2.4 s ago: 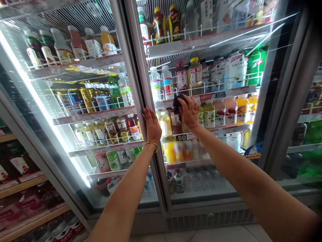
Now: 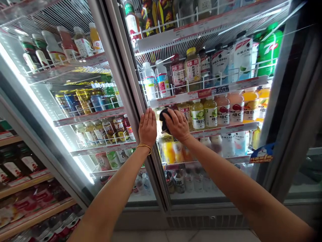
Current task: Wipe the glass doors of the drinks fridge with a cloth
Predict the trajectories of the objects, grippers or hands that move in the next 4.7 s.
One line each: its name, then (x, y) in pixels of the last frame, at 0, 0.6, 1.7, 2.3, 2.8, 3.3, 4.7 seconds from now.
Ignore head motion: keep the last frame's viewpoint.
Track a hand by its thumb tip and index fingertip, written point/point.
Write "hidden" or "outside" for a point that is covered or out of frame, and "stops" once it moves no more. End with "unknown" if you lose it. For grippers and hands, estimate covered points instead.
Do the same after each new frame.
dark cleaning cloth: (165, 118) (155, 111) (165, 82) (161, 81) (157, 74) (158, 75) (151, 72)
left hand: (152, 123)/(155, 111) (146, 107)/(148, 93) (138, 96)/(141, 77) (141, 89)/(142, 71) (140, 86)/(142, 73) (140, 87)/(142, 73) (141, 87)/(140, 70)
right hand: (166, 124)/(162, 114) (158, 117)/(153, 107) (167, 89)/(169, 74) (163, 88)/(161, 74) (160, 83)/(155, 68) (160, 82)/(156, 67) (152, 79)/(150, 66)

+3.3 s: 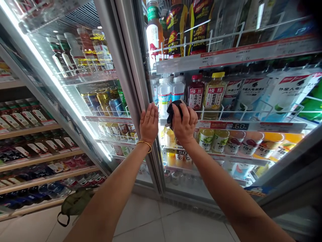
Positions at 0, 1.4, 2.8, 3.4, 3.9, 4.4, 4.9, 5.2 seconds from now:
dark cleaning cloth: (173, 111) (167, 108) (164, 115) (182, 120) (193, 114) (186, 109) (171, 127) (198, 133)
left hand: (153, 118)/(158, 106) (155, 119)/(156, 107) (156, 120)/(158, 108) (154, 120)/(155, 109) (155, 120)/(158, 109) (159, 128)/(165, 117) (163, 133)/(166, 123) (163, 134)/(167, 125)
right hand: (174, 117)/(173, 105) (167, 114)/(166, 105) (164, 121)/(161, 112) (182, 124)/(185, 115) (192, 119)/(198, 107) (186, 116)/(190, 104) (172, 132)/(170, 124) (195, 137)/(203, 128)

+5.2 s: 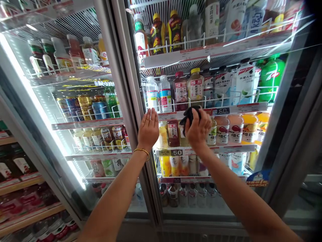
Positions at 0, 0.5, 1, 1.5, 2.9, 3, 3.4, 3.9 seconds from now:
dark cleaning cloth: (190, 115) (184, 110) (164, 112) (170, 120) (193, 113) (189, 106) (222, 111) (213, 87)
left hand: (155, 124)/(158, 111) (157, 124)/(160, 112) (158, 124)/(159, 112) (158, 124)/(159, 112) (184, 114)/(185, 100) (183, 114)/(185, 100) (184, 117)/(188, 104) (184, 117)/(188, 105)
right hand: (188, 121)/(193, 109) (183, 115)/(187, 103) (166, 118)/(164, 106) (171, 127)/(170, 116) (191, 122)/(192, 111) (189, 114)/(188, 104) (216, 115)/(224, 105) (210, 94)/(215, 82)

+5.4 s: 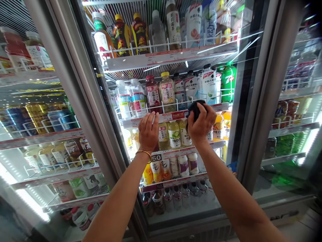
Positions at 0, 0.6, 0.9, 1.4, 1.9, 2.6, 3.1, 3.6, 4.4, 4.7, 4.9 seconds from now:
dark cleaning cloth: (195, 109) (194, 105) (193, 119) (218, 104) (205, 103) (211, 102) (202, 109) (219, 119) (219, 109) (241, 110) (221, 115)
left hand: (156, 124)/(160, 113) (158, 124)/(160, 114) (162, 124)/(167, 115) (185, 121)/(190, 109) (186, 121)/(190, 110) (188, 122)/(194, 111) (193, 120)/(201, 109) (210, 120)/(218, 107) stops
right hand: (191, 113)/(198, 103) (189, 110)/(192, 101) (189, 125)/(194, 115) (214, 109)/(220, 100) (204, 110)/(206, 100) (208, 109)/(211, 99) (202, 115)/(200, 106) (217, 124)/(221, 116) (217, 114)/(219, 104) (238, 114)/(246, 105) (216, 120)/(222, 111)

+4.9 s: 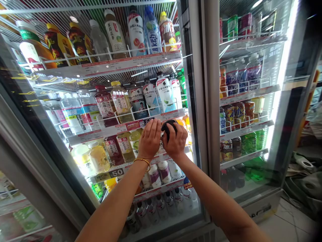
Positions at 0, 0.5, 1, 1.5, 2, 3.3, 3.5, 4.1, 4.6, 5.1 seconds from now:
dark cleaning cloth: (169, 128) (180, 128) (186, 124) (183, 115) (149, 140) (151, 138) (164, 124) (162, 122) (137, 141) (119, 141)
left hand: (159, 133)/(162, 121) (159, 134)/(161, 121) (160, 134)/(163, 122) (155, 134)/(158, 123) (137, 138)/(137, 127) (137, 140)/(138, 128) (137, 140)/(138, 128) (134, 141)/(133, 129) (114, 143)/(112, 130) (107, 146)/(105, 134)
right hand: (166, 133)/(168, 124) (176, 132)/(181, 123) (183, 128)/(189, 119) (180, 118)/(185, 108) (151, 148)/(147, 140) (154, 143)/(151, 136) (163, 129)/(168, 119) (162, 129)/(166, 119) (142, 148)/(136, 141) (123, 148)/(119, 139)

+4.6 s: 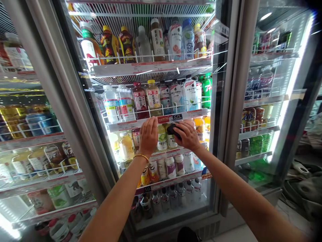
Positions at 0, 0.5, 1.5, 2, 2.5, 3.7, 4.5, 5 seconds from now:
dark cleaning cloth: (173, 130) (159, 127) (177, 125) (157, 135) (155, 126) (160, 120) (150, 122) (156, 128)
left hand: (156, 128)/(158, 117) (149, 131)/(150, 120) (149, 132)/(151, 122) (149, 132)/(151, 123) (149, 132)/(150, 123) (133, 137)/(134, 126) stops
right hand: (175, 136)/(173, 129) (160, 134)/(162, 126) (175, 131)/(179, 123) (161, 142)/(158, 136) (155, 132)/(157, 123) (159, 126)/(163, 117) (149, 128)/(152, 120) (156, 133)/(157, 125)

